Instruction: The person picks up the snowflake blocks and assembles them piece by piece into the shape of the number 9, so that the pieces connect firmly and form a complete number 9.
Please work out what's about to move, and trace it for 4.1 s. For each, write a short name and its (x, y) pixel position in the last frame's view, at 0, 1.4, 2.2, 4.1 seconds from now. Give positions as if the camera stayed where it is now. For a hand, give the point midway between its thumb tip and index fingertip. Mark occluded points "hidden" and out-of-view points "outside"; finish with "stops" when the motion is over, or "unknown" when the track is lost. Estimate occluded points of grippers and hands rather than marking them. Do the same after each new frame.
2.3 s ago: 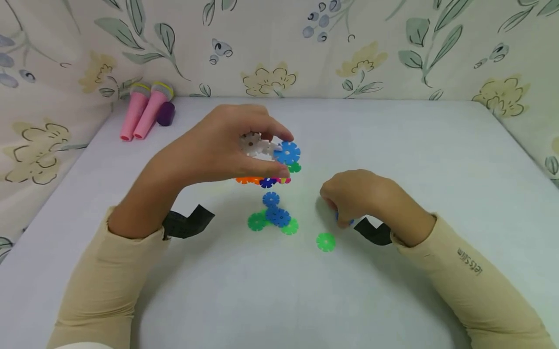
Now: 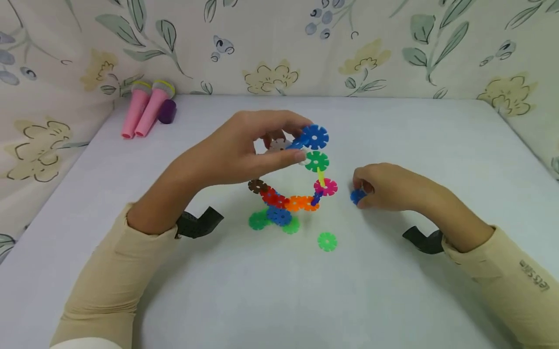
multicolored snowflake block assembly: (293, 174) (291, 154) (265, 158) (275, 166)
blue snowflake block: (315, 137) (298, 139) hidden hidden
blue snowflake block: (358, 197) (330, 135) (283, 98) hidden
blue snowflake block: (282, 217) (282, 217) (282, 217) (321, 131)
left hand: (306, 146) (308, 146) (277, 113) (304, 144)
right hand: (355, 202) (336, 125) (288, 209) (329, 131)

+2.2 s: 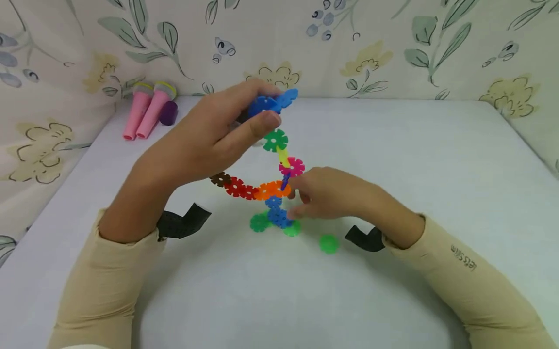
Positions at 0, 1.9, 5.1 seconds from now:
multicolored snowflake block assembly: (266, 160) (276, 167) hidden
blue snowflake block: (283, 219) (322, 132) hidden
blue snowflake block: (275, 215) (275, 215) (328, 134)
left hand: (278, 115) (306, 145) (315, 140)
right hand: (290, 211) (330, 132) (330, 130)

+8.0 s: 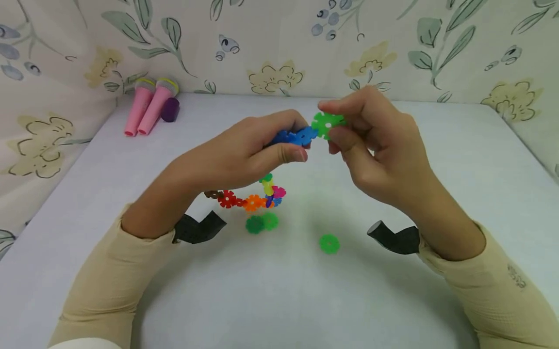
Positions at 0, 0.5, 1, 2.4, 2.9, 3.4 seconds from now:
multicolored snowflake block assembly: (262, 174) (254, 169) (287, 145) hidden hidden (250, 159)
blue snowflake block: (305, 136) (296, 114) (310, 136) hidden hidden hidden
blue snowflake block: (275, 200) (275, 200) (275, 200) (275, 200) (278, 199) (328, 112)
green snowflake block: (327, 125) (333, 125) (339, 125) hidden hidden (279, 84)
left hand: (306, 153) (305, 133) (312, 151) unknown

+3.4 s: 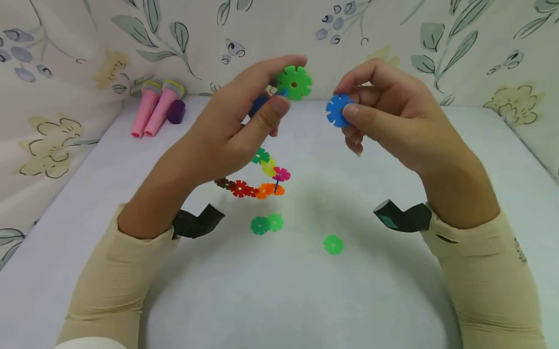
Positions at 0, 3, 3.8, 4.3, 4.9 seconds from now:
multicolored snowflake block assembly: (260, 158) (275, 159) (276, 163) (287, 164) hidden
blue snowflake block: (340, 111) (334, 120) (336, 129) (369, 135) hidden
green snowflake block: (294, 83) (303, 114) (306, 122) (345, 124) hidden
green snowflake block: (334, 244) hidden (354, 134) (384, 145) hidden
left hand: (295, 88) (312, 130) (320, 135) (296, 144) unknown

